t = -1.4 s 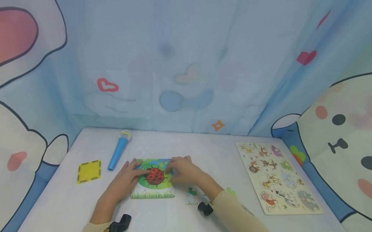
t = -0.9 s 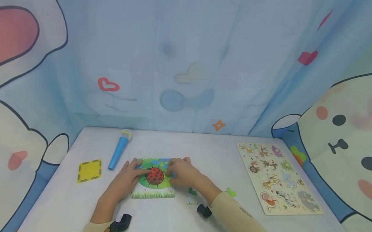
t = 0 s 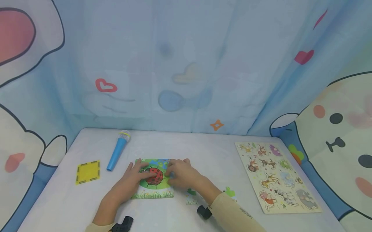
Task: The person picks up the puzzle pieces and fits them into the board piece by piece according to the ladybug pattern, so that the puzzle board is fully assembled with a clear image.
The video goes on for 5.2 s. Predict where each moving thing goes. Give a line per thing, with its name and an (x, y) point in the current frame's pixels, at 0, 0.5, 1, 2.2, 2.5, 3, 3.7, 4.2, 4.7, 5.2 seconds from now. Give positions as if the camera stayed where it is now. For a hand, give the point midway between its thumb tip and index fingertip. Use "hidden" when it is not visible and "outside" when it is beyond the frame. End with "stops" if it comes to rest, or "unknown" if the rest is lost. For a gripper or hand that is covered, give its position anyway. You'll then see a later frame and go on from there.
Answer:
dark green and white puzzle piece: (191, 197) (191, 197) (191, 197) (189, 196) (190, 197) (185, 190) (161, 184) (146, 186) (141, 187) (141, 187)
right hand: (177, 177) (177, 177) (179, 176) (199, 194) (199, 196) (194, 188) (171, 181) (157, 184) stops

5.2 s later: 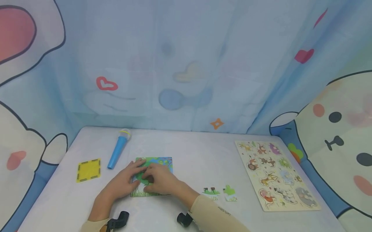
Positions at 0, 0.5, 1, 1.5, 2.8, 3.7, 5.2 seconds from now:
right hand: (155, 181) (155, 181) (154, 181) (154, 182) (154, 183) (183, 172) (222, 193)

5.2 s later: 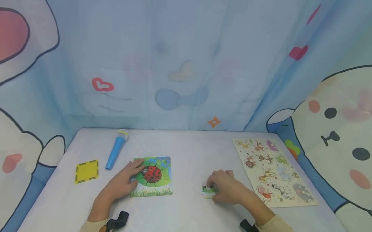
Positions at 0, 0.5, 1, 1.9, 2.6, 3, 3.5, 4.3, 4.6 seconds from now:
puzzle piece with ladybug legs: (208, 192) (204, 186) (186, 180) (149, 186) stops
right hand: (220, 191) (217, 183) (198, 179) (164, 184) (163, 183) (167, 182) (167, 183) (193, 168) (213, 165)

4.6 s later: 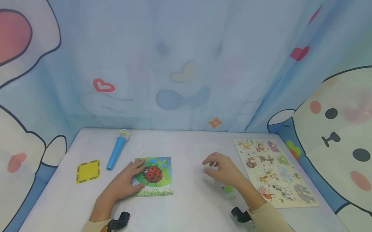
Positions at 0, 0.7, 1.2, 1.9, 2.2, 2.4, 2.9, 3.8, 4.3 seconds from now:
light green and white puzzle piece: (229, 191) (229, 191) (229, 192) (214, 180) (200, 178) (188, 178) (167, 181) (164, 184) (164, 185)
right hand: (213, 165) (233, 184) (236, 190) (223, 178) (209, 176) (198, 176) (178, 178) (175, 180) (175, 182)

